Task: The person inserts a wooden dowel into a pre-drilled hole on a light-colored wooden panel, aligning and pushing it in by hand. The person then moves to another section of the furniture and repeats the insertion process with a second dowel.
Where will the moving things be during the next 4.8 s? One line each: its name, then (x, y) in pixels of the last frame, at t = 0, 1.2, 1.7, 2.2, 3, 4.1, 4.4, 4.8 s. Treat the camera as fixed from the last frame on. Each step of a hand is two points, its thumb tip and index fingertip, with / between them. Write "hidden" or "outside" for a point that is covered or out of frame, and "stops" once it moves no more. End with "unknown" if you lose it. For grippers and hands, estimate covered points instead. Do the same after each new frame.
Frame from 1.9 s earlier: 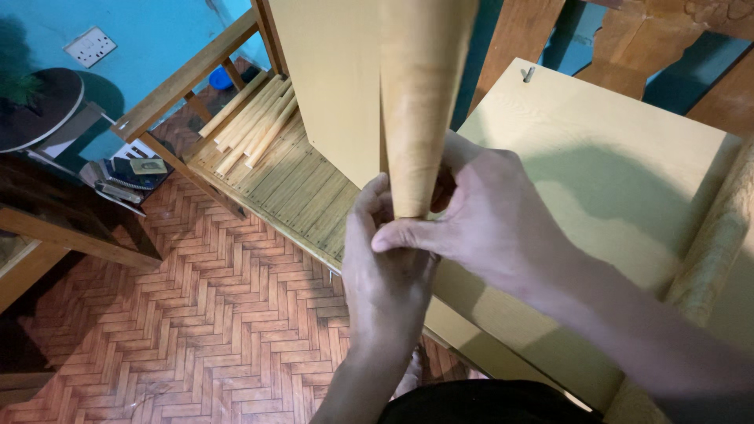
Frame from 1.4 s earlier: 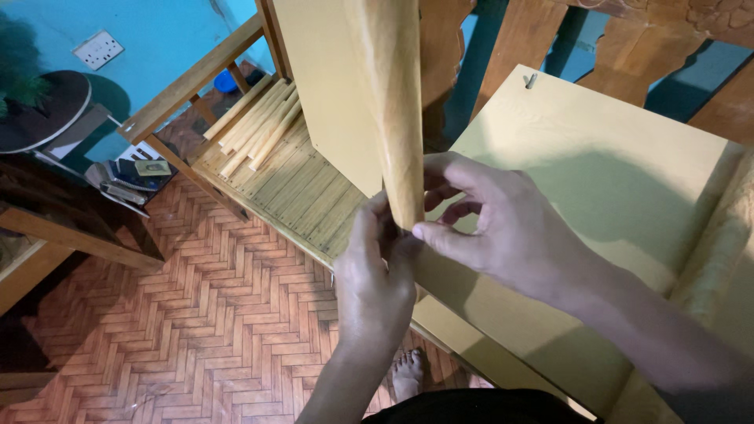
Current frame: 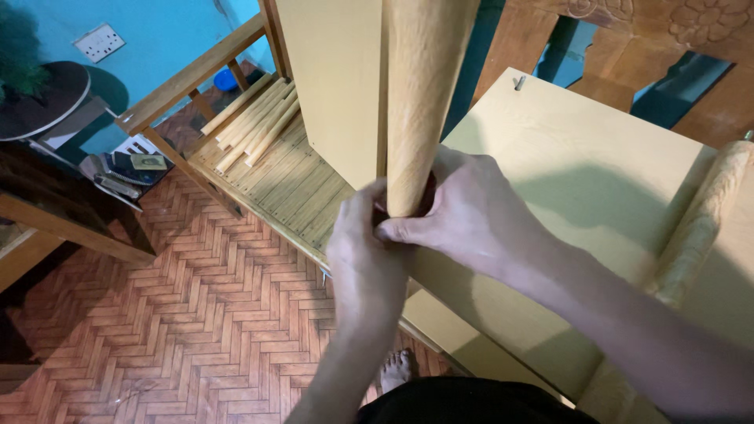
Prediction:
light wooden dowel: (422, 88) (406, 82) (433, 69) (447, 64) (410, 98) (474, 92) (475, 73) (458, 68)
left hand: (412, 228)/(390, 191) (403, 221)/(386, 187) (408, 222)/(393, 186) (410, 224)/(392, 184) (400, 215)/(401, 190) (400, 216)/(403, 191) (402, 218)/(406, 196) (398, 213)/(411, 190)
right hand: (386, 235)/(393, 188) (395, 214)/(399, 168) (384, 220)/(393, 178) (388, 210)/(386, 176) (404, 220)/(406, 189) (394, 220)/(402, 192) (392, 220)/(401, 196) (382, 222)/(415, 180)

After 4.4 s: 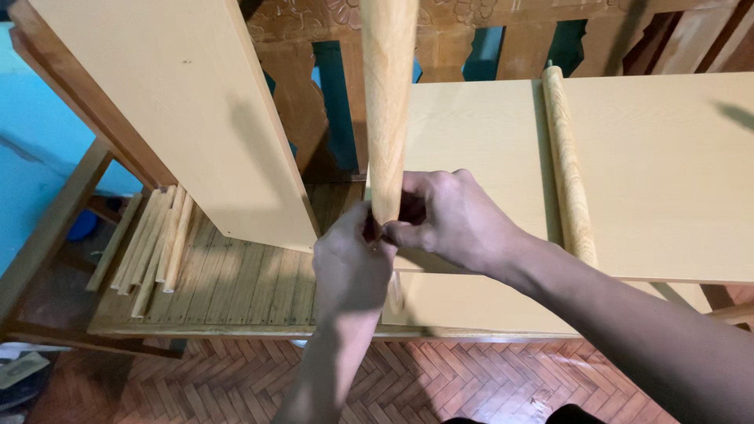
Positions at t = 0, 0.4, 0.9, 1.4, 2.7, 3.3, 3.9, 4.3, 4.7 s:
light wooden dowel: (388, 94) (375, 97) (357, 86) (350, 120) (385, 122) (361, 123) (362, 128) (369, 133) (376, 135)
left hand: (392, 229)/(384, 211) (387, 227)/(385, 204) (389, 241)/(383, 219) (380, 238)/(379, 226) (381, 233)/(378, 218) (375, 235)/(372, 210) (382, 238)/(371, 217) stops
right hand: (390, 233)/(383, 212) (384, 239)/(388, 193) (376, 239)/(385, 213) (375, 233)/(371, 205) (380, 230)/(372, 188) (377, 233)/(375, 191) (376, 236)/(385, 194) (384, 231)/(393, 199) (378, 228)/(373, 186)

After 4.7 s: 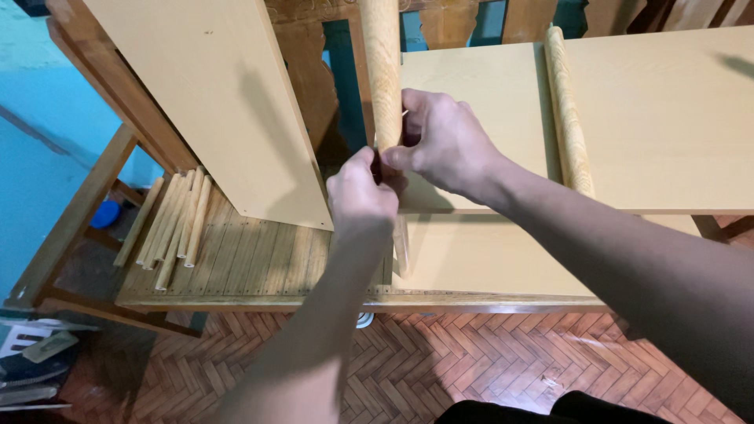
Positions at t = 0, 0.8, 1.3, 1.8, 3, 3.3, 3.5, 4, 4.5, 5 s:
light wooden dowel: (567, 115) (567, 115) (567, 115) (516, 26) outside outside outside outside outside outside
left hand: (390, 179)/(390, 164) (403, 173)/(387, 163) (445, 173)/(409, 145) (520, 77)/(497, 65) (385, 40)/(383, 44) (397, 36)/(395, 40) (395, 35)/(392, 37) (398, 53)/(393, 54) (412, 57)/(403, 52) (414, 50)/(405, 47)
right hand: (385, 158)/(381, 121) (395, 172)/(394, 141) (543, 149)/(593, 109) (513, 29)/(511, 1) outside outside outside outside outside (394, 0)/outside

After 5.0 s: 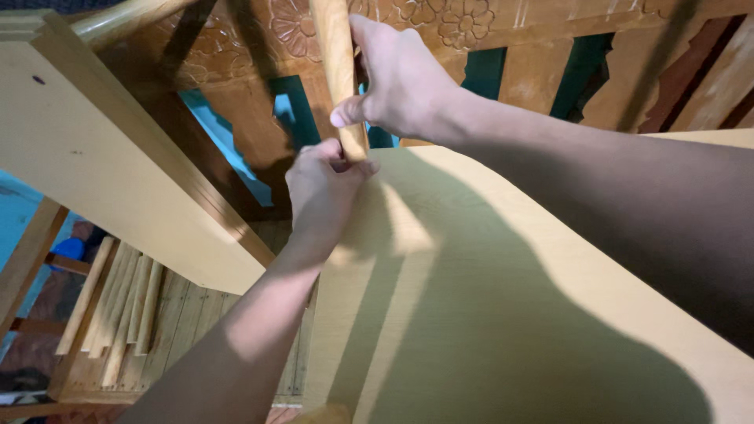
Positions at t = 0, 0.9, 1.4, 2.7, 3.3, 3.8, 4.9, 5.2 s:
light wooden dowel: (338, 68) (343, 75) (373, 68) (331, 61) (330, 57) (331, 59) (348, 67) (334, 71)
left hand: (371, 164)/(359, 156) (365, 166)/(359, 141) (361, 166)/(353, 162) (367, 155)/(358, 133) (361, 159)/(355, 139) (359, 148)/(352, 138) (368, 151)/(358, 132) (350, 152)/(351, 135)
right hand: (332, 117)/(337, 50) (335, 120)/(352, 94) (349, 98)/(364, 69) (332, 134)/(344, 84) (342, 138)/(348, 92) (344, 147)/(345, 100) (338, 143)/(356, 97) (343, 141)/(337, 103)

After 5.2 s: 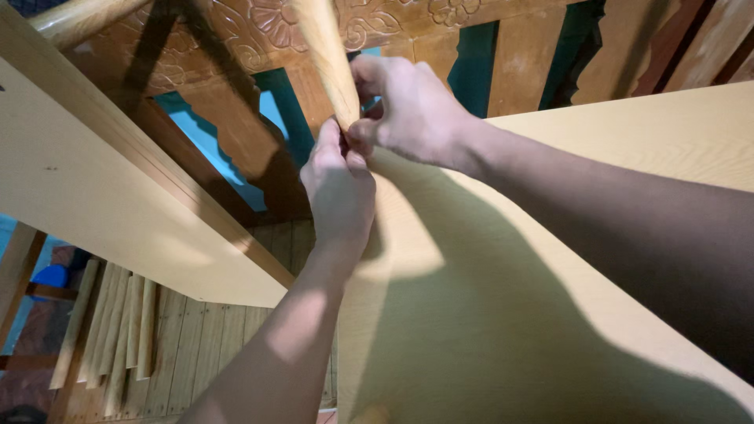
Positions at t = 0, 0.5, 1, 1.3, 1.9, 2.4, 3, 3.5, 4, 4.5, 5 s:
light wooden dowel: (330, 57) (329, 44) (340, 39) (327, 46) (331, 55) (341, 55) (334, 52) (326, 42) (329, 45) (333, 50) (333, 52)
left hand: (356, 143)/(355, 124) (359, 146)/(349, 125) (371, 144)/(356, 107) (362, 131)/(353, 106) (364, 143)/(351, 116) (372, 137)/(354, 117) (371, 146)/(358, 121) (359, 145)/(356, 120) (363, 143)/(355, 125) (378, 138)/(351, 120) (362, 143)/(361, 122)
right hand: (350, 130)/(340, 90) (350, 141)/(352, 84) (354, 133)/(348, 97) (357, 133)/(346, 79) (355, 137)/(359, 96) (347, 132)/(366, 87) (351, 131)/(355, 88) (358, 134)/(350, 98) (342, 134)/(343, 74) (340, 137)/(356, 86) (336, 118)/(347, 77)

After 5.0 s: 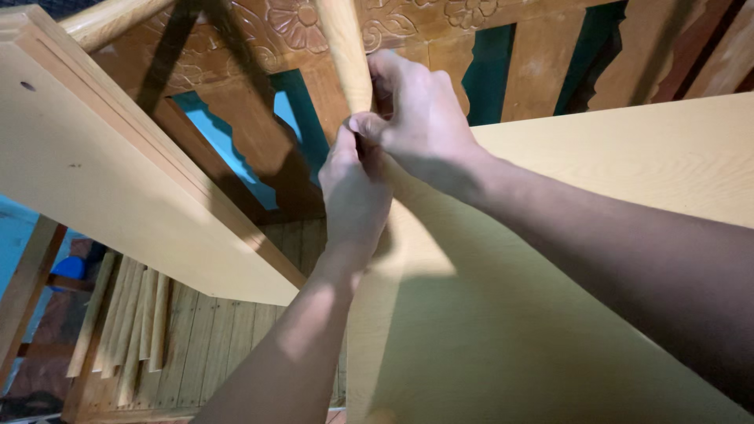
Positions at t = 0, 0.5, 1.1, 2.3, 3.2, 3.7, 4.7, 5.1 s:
left hand: (375, 146)/(374, 124) (371, 148)/(365, 118) (397, 139)/(362, 108) (378, 148)/(366, 110) (376, 151)/(374, 123) (368, 147)/(369, 124) (370, 150)/(367, 113) (369, 152)/(364, 117)
right hand: (350, 120)/(362, 80) (363, 123)/(363, 52) (356, 134)/(379, 85) (362, 128)/(369, 91) (363, 122)/(360, 77) (357, 131)/(370, 79) (373, 136)/(368, 107) (371, 150)/(383, 110)

